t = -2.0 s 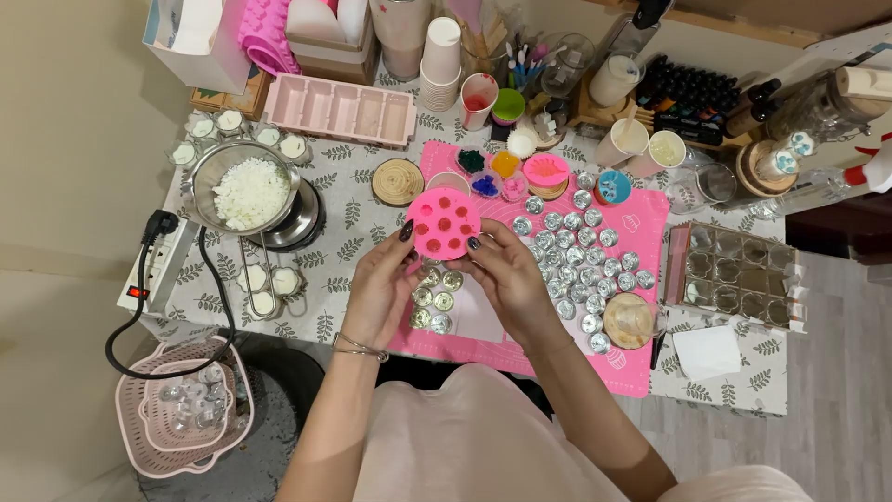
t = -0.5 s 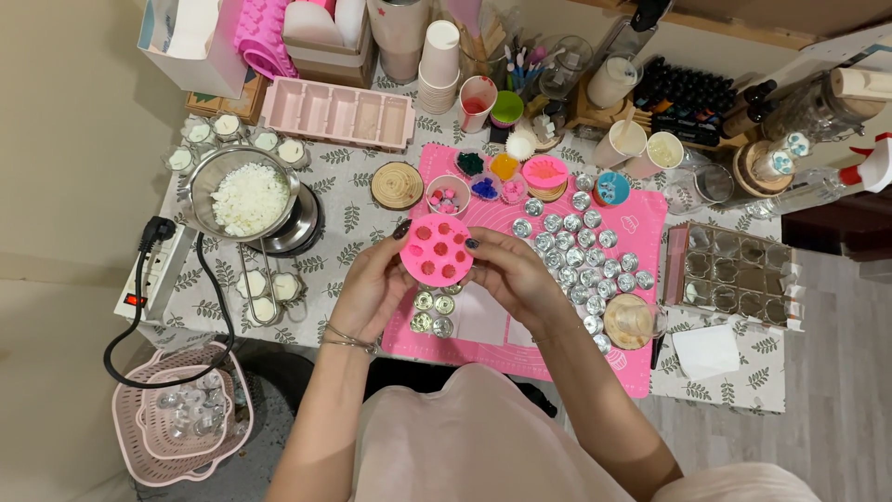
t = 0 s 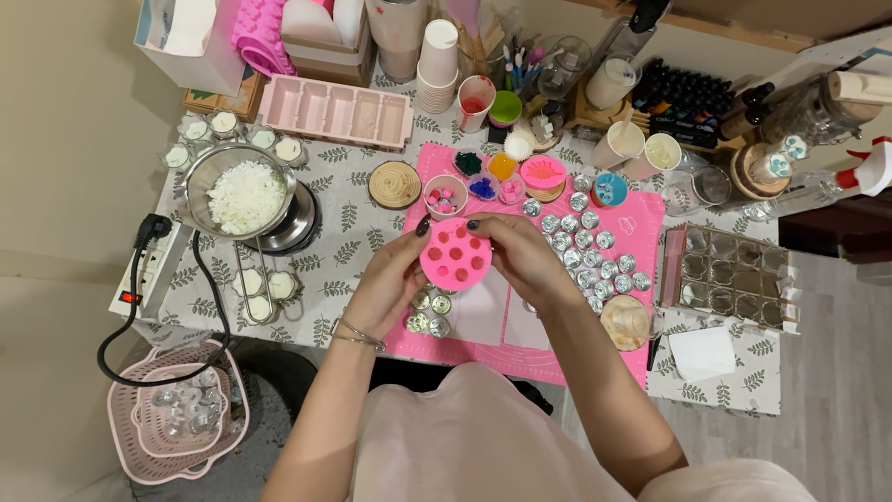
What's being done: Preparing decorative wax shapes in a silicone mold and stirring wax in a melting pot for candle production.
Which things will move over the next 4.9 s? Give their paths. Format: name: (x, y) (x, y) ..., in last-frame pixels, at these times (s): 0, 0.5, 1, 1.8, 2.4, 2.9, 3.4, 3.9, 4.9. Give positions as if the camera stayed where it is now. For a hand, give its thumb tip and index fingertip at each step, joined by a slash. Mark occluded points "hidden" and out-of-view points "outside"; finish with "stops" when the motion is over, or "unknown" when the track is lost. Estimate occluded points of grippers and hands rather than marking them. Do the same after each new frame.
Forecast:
round pink silicone mold: (456, 254) (456, 252) (445, 248) (447, 260) (451, 257) (434, 237) (437, 252) (438, 251) (436, 258)
left hand: (421, 235)/(439, 240) (418, 236)/(436, 243) (407, 239)/(429, 240) (413, 246)/(430, 251) (413, 241)/(436, 243) (399, 235)/(402, 223) (404, 230)/(422, 243) (401, 233)/(427, 235) (411, 240)/(427, 245)
right hand: (479, 227)/(462, 232) (479, 221)/(464, 223) (465, 219)/(449, 223) (454, 224)/(441, 221) (458, 221)/(444, 222) (467, 213)/(450, 222) (460, 224)/(447, 221) (459, 220)/(448, 219) (440, 239)/(439, 226)

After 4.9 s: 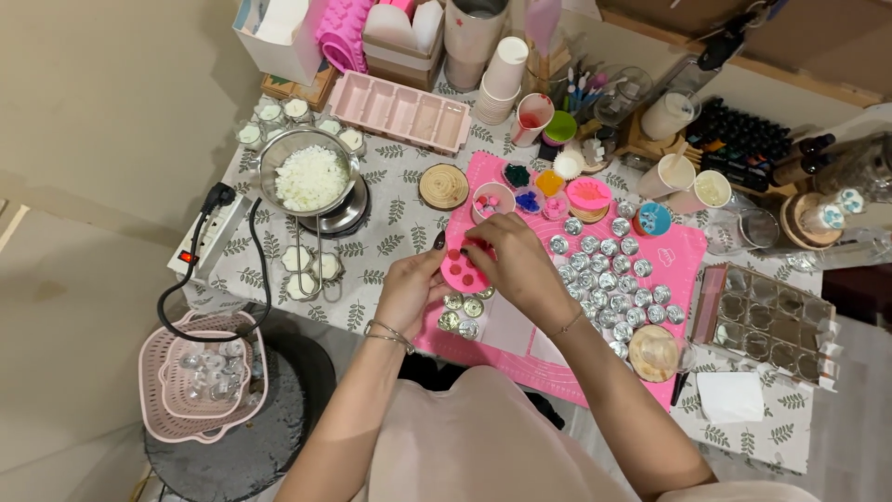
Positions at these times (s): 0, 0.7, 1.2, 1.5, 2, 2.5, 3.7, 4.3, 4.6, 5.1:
round pink silicone mold: (464, 269) (445, 246) (439, 242) (441, 238) (453, 237) (451, 240) (453, 248) (447, 242) (445, 247) (450, 236)
left hand: (441, 250)/(455, 257) (414, 243)/(431, 245) (406, 242)/(426, 243) (410, 241)/(420, 243) (423, 238)/(435, 245) (421, 240)/(432, 245) (423, 242)/(436, 247) (422, 241)/(433, 246) (425, 249)/(436, 251) (420, 235)/(434, 235)
right hand: (471, 251)/(470, 238) (531, 213)/(518, 200) (512, 210)/(514, 196) (518, 211)/(515, 200) (469, 245)/(473, 222) (480, 232)/(484, 219) (495, 222)/(497, 210) (449, 250)/(454, 231) (454, 255)/(456, 240) (488, 222)/(492, 215)

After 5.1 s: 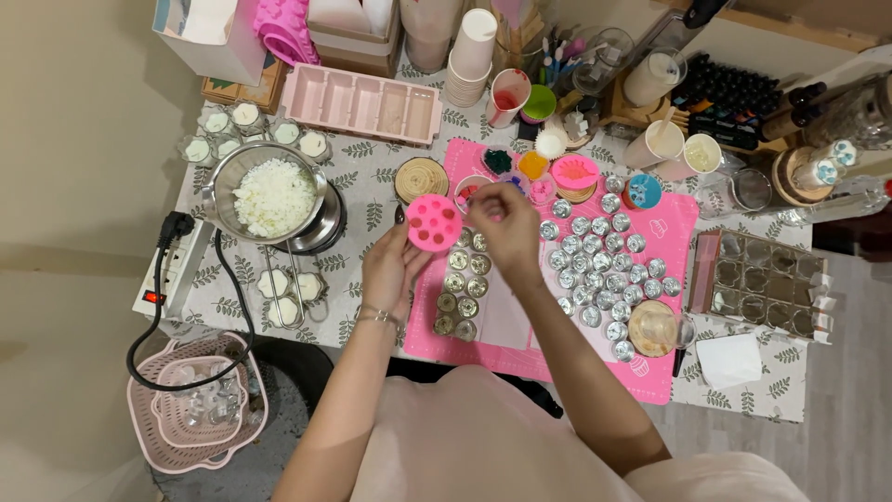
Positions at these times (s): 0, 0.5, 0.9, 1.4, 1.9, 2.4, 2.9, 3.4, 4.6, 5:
round pink silicone mold: (433, 223) (455, 198) (430, 206) (432, 210) (428, 210) (429, 208) (426, 214) (427, 211) (603, 258) (708, 274)
left hand: (402, 224)/(417, 223) (428, 200)/(438, 199) (404, 210)/(416, 208) (405, 217)/(417, 217) (401, 216)/(414, 215) (405, 216)/(414, 215) (400, 219)/(410, 216) (404, 223)/(411, 217) (542, 252)/(554, 250) (630, 273)/(639, 276)
right hand: (473, 207)/(476, 198) (472, 207)/(473, 183) (480, 194)/(489, 177) (443, 239)/(442, 224) (473, 203)/(476, 183) (426, 235)/(431, 217) (466, 203)/(473, 194) (419, 236)/(422, 211) (614, 272)/(594, 256) (707, 282)/(687, 270)

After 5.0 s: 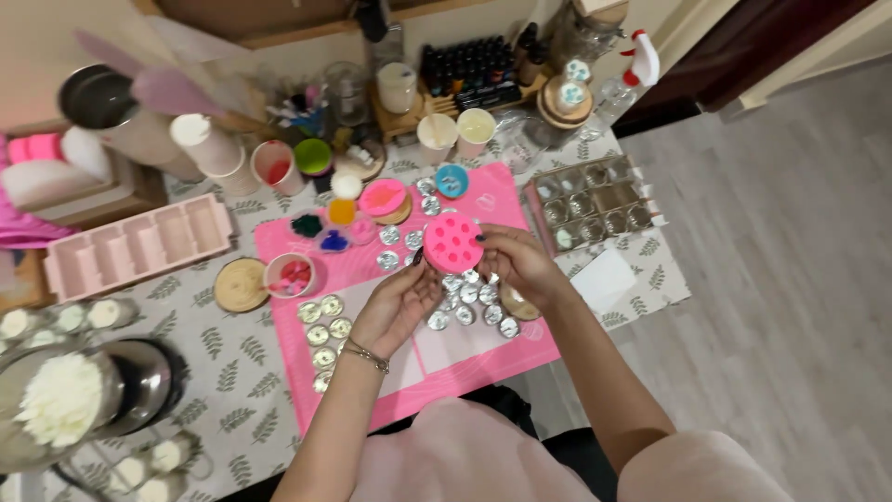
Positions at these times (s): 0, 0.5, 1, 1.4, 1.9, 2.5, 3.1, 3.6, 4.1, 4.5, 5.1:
round pink silicone mold: (453, 243) (482, 184) (490, 170) (501, 171) (488, 155) stops
paper cup of small wax shapes: (290, 276) (290, 276) (290, 276) (290, 276) (290, 276) (342, 155) (395, 114) (470, 84) stops
left hand: (416, 267)/(429, 264) (413, 263)/(425, 252) (401, 271)/(410, 259) (383, 269)/(388, 246) (255, 333)/(237, 312) (220, 315)/(197, 276) (238, 304)/(220, 261) (531, 251)/(555, 193) (653, 221)/(667, 185) (631, 212)/(629, 193) (533, 229)/(529, 204)
right hand: (489, 239)/(475, 235) (488, 193)/(488, 187) (481, 178)/(492, 169) (509, 168)/(502, 167) (367, 241)/(356, 210) (327, 178)/(340, 144) (374, 144)/(401, 113) (538, 257)/(520, 244) (662, 225)/(658, 216) (662, 247)/(659, 244) (594, 211)/(567, 218)

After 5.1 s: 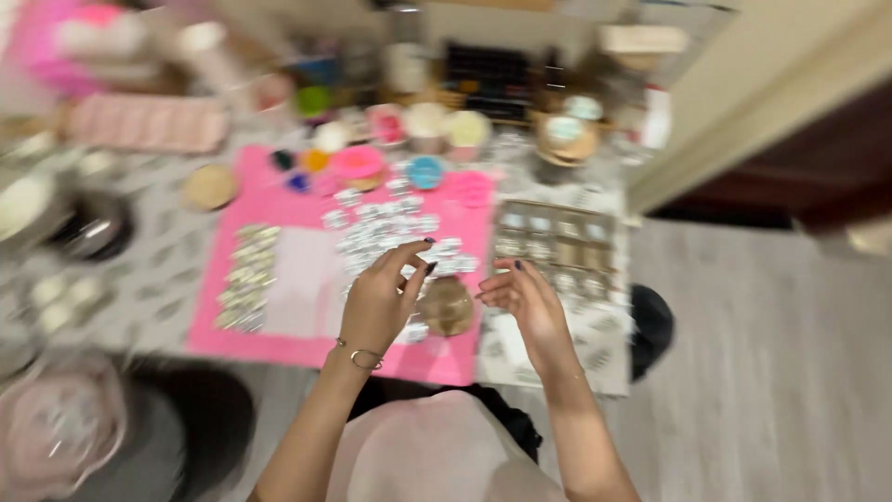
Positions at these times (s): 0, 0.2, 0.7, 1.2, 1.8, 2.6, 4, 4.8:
pink spatula with wooden handle: hidden hidden hidden hidden (266, 0) outside (72, 247) (123, 310)
steel melting pot with wax flakes: (21, 212) (21, 212) (21, 212) (107, 216) (170, 240) (133, 249) stops
left hand: (427, 270)/(428, 244) (277, 297)/(260, 267) (162, 305)/(89, 310) (104, 317)/(98, 295) (158, 321)/(149, 301) (61, 334)/(10, 306) (116, 281)/(132, 274) (169, 322)/(178, 321)
right hand: (521, 265)/(496, 268) (440, 272)/(406, 275) (253, 289)/(244, 303) (258, 300)/(256, 300) (295, 74)/(310, 67) outside (298, 275)/(296, 285) (293, 240)/(317, 205)

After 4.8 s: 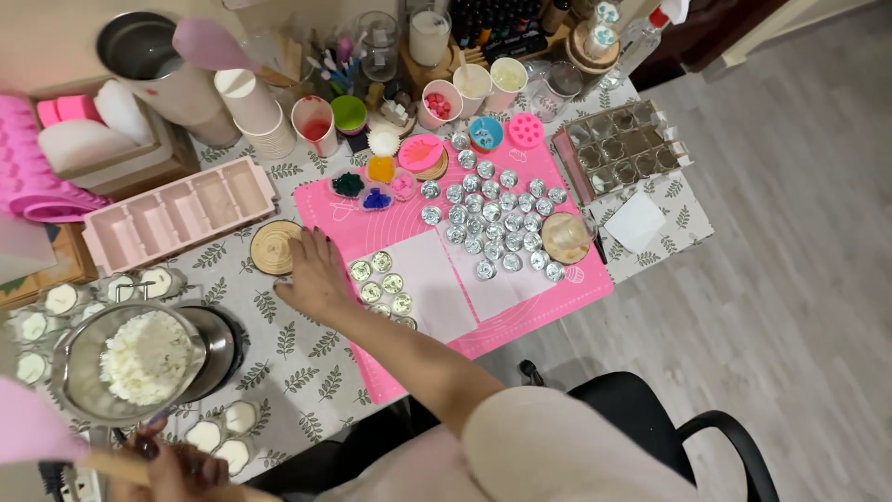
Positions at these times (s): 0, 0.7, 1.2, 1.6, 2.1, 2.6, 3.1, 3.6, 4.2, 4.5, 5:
pink spatula with wooden handle: (77, 449) (187, 330) (267, 310) (196, 350) (174, 357) (163, 342) (150, 351) (133, 331) (164, 355) (165, 329) (167, 346)
steel melting pot with wax flakes: (132, 363) (132, 363) (132, 363) (136, 349) (150, 336) (153, 336) (163, 330) stops
left hand: (154, 435)/(162, 428) (244, 339)/(272, 307) (254, 352)/(279, 305) (157, 459)/(85, 455) (172, 436)/(147, 444) (168, 434)/(147, 449) (170, 429)/(149, 446) (171, 431)/(153, 444) (169, 429)/(153, 442) stops
right hand: (281, 284)/(297, 235) (333, 364)/(309, 344) (312, 317)/(294, 315) (172, 370)/(158, 367) (121, 369)/(130, 366) (96, 360)/(112, 348) (113, 376)/(116, 369) (82, 362)/(109, 343) (118, 374)/(141, 373) (127, 339)/(148, 336) (117, 373)/(142, 367)

